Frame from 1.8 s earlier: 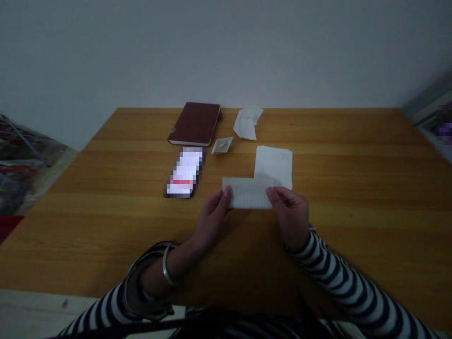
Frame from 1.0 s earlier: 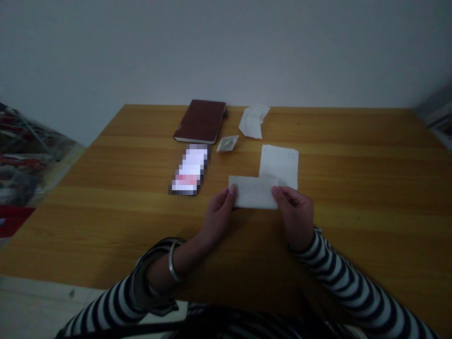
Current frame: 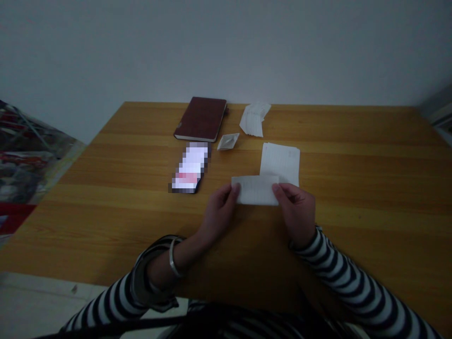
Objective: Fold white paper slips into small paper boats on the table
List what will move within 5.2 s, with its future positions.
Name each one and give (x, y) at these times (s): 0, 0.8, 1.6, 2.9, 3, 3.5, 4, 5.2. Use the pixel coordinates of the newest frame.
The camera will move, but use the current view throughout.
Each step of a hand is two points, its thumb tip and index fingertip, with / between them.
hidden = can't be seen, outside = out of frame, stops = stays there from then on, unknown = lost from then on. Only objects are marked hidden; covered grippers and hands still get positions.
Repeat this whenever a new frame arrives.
white lined paper slip: (256, 190) (248, 202) (248, 203) (254, 199) (254, 200) (251, 199) (247, 201) (244, 194)
left hand: (239, 186)/(243, 197) (240, 205)/(244, 203) (240, 210)/(246, 205) (250, 207)/(248, 186) (250, 209)/(247, 186) (243, 209)/(246, 181) (238, 214)/(247, 191) (237, 195)/(246, 192)
right hand: (273, 186)/(269, 190) (259, 202)/(250, 200) (249, 212)/(245, 190) (256, 211)/(245, 186) (257, 211)/(245, 187) (255, 236)/(246, 209) (268, 221)/(256, 209) (252, 199)/(257, 210)

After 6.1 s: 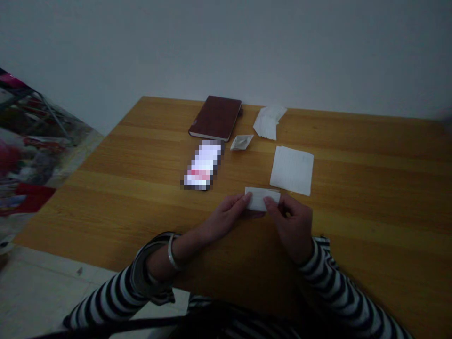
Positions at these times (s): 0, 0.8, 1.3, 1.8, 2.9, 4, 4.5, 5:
white lined paper slip: (262, 200) (262, 201) (263, 202) (263, 203) (265, 216) (259, 213) (260, 209) (261, 208)
left hand: (254, 196)/(266, 203) (253, 198)/(263, 210) (254, 199)/(264, 213) (255, 198)/(262, 214) (261, 208)/(253, 211) (258, 200)/(255, 211) (259, 198)/(259, 195) (267, 213)/(260, 215)
right hand: (267, 200)/(277, 217) (268, 199)/(275, 211) (271, 197)/(273, 202) (271, 197)/(273, 204) (269, 207)/(268, 215) (265, 204)/(262, 214) (267, 201)/(266, 212) (269, 201)/(268, 212)

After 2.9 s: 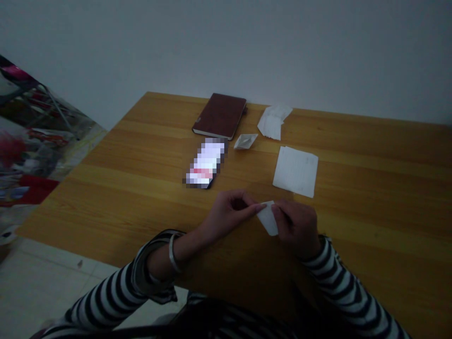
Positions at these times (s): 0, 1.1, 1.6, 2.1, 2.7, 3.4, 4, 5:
white lined paper slip: (268, 217) (262, 213) (262, 209) (264, 209) (276, 202) (260, 207) (258, 203) (256, 200)
left hand: (264, 208)/(256, 211) (261, 200)/(257, 212) (262, 198)/(262, 196) (270, 213)/(262, 215) (265, 200)/(265, 211) (259, 194)/(265, 201) (258, 195)/(264, 192) (252, 191)/(259, 186)
right hand: (272, 208)/(271, 216) (268, 205)/(264, 214) (270, 201)/(268, 212) (273, 201)/(270, 213) (289, 192)/(285, 207) (270, 199)/(265, 186) (263, 203)/(259, 187) (262, 203)/(266, 183)

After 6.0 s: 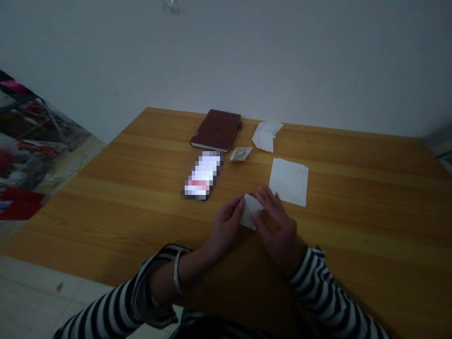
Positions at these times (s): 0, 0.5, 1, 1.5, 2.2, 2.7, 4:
white lined paper slip: (251, 211) (248, 211) (252, 211) (244, 212) (257, 223) (260, 229) (263, 225)
left hand: (248, 201)/(253, 195) (245, 200)/(249, 195) (249, 202)/(257, 202) (243, 201)/(252, 201) (254, 213)/(244, 186) (259, 222)/(248, 189) (264, 217)/(270, 216)
right hand: (257, 215)/(256, 194) (252, 221)/(253, 198) (255, 222)/(249, 204) (257, 224)/(245, 206) (264, 210)/(258, 211) (261, 213)/(256, 217) (268, 208)/(268, 214)

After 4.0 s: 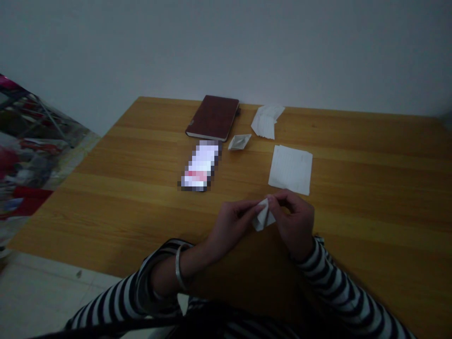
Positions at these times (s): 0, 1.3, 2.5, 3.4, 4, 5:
white lined paper slip: (263, 215) (263, 213) (260, 206) (257, 202) (258, 200) (262, 199)
left hand: (264, 207)/(271, 206) (254, 199)/(253, 214) (252, 198)/(246, 214) (254, 194)/(262, 198) (254, 200)/(264, 197) (258, 196)/(264, 194)
right hand: (269, 198)/(269, 204) (263, 202)/(265, 216) (257, 212)/(256, 204) (261, 208)/(255, 204) (259, 207)/(259, 209) (265, 196)/(271, 205)

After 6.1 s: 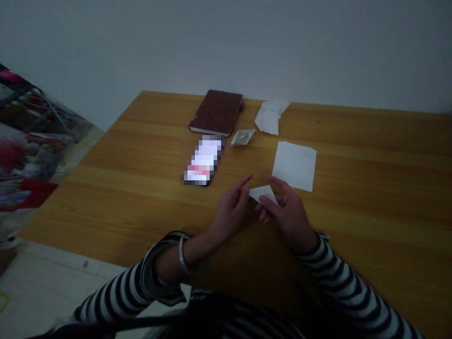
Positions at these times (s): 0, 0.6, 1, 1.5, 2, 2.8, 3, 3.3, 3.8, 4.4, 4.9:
white lined paper slip: (263, 195) (262, 195) (263, 193) (266, 187) (245, 196) (261, 191) (260, 182) (263, 182) (265, 183) (268, 185) (265, 189)
left hand: (252, 188)/(252, 176) (257, 192)/(250, 174) (257, 190)/(260, 187) (255, 187)/(255, 168) (249, 184)/(242, 176) (254, 191)/(258, 185) (253, 188)/(254, 183) (258, 191)/(260, 182) (259, 193)/(261, 185) (264, 200)/(269, 190) (262, 195)/(265, 195)
right hand: (260, 195)/(265, 178) (258, 196)/(264, 177) (265, 193)/(269, 173) (272, 190)/(267, 173) (259, 212)/(256, 184) (270, 199)/(268, 181) (267, 197)/(272, 188) (268, 194)/(271, 191) (269, 192)/(270, 190) (271, 189)/(271, 192) (270, 192)/(270, 195)

